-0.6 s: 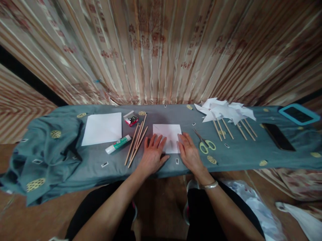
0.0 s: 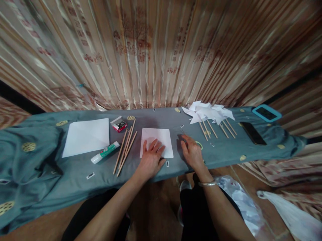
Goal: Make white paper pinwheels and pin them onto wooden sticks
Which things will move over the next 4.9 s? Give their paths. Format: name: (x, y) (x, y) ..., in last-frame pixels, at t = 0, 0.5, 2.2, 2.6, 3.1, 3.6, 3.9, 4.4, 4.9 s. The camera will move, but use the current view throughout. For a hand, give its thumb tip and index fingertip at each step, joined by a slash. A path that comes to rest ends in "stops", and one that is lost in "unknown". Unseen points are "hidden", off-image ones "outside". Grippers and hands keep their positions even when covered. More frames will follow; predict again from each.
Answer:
green and white glue stick: (108, 151) (108, 151) (124, 140) (166, 145) (171, 136) (174, 134) (171, 132) (168, 134) (166, 136)
white glue stick cap: (96, 159) (96, 159) (107, 140) (154, 145) (151, 145) (115, 144) (114, 148) (111, 154) (111, 154)
left hand: (165, 159)/(165, 148) (166, 160)/(167, 153) (154, 152)/(156, 144) (158, 150)/(157, 139) (160, 145)/(159, 144) (119, 147)/(121, 141) (124, 142)/(127, 133) (160, 159)/(161, 148) (160, 158)/(161, 147)
right hand: (183, 141)/(180, 136) (167, 140)/(165, 134) (124, 145)/(122, 139) (166, 150)/(165, 143) (170, 135)/(169, 137) (173, 133)/(173, 134) (167, 133)/(169, 134) (163, 135)/(166, 135) (161, 140)/(164, 137)

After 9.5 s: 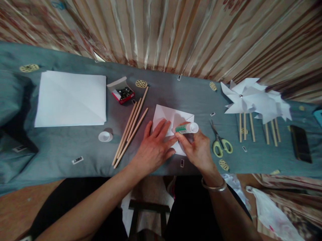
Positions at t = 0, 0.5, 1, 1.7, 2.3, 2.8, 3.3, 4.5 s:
square white paper with diagonal cuts: (173, 129) (173, 129) (173, 129) (172, 129) (172, 133) (174, 138) stops
green and white glue stick: (185, 129) (184, 127) (182, 126) (181, 130) (210, 127) (207, 131) (191, 133) (157, 146)
white glue stick cap: (105, 137) (105, 137) (105, 137) (105, 137) (105, 137) (105, 136) (128, 140) (136, 152)
left hand: (173, 151)/(178, 136) (173, 151)/(179, 136) (173, 151)/(177, 137) (173, 151)/(175, 139) (172, 146)/(176, 128) (110, 144)/(102, 122) (128, 155)/(131, 142) (147, 163)/(146, 147)
right hand: (177, 134)/(178, 128) (176, 132)/(178, 126) (174, 131)/(176, 126) (175, 135)/(174, 129) (201, 128)/(203, 126) (205, 131)/(202, 131) (190, 138)/(188, 133) (157, 163)/(156, 152)

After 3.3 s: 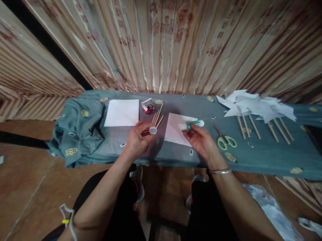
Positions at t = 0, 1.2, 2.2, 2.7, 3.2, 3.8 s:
green and white glue stick: (192, 125) (170, 136) (145, 129) stops
white glue stick cap: (152, 131) (157, 139) (135, 133) stops
left hand: (154, 135)/(155, 129) (164, 141)/(164, 134) (183, 145)/(184, 136) (185, 141)/(183, 142) (185, 141)/(185, 138) (184, 141)/(186, 138)
right hand: (190, 125)/(190, 124) (170, 137)/(170, 136) (199, 147)/(192, 139) (198, 142)/(193, 136) (188, 135)/(188, 134) (187, 133)/(187, 134)

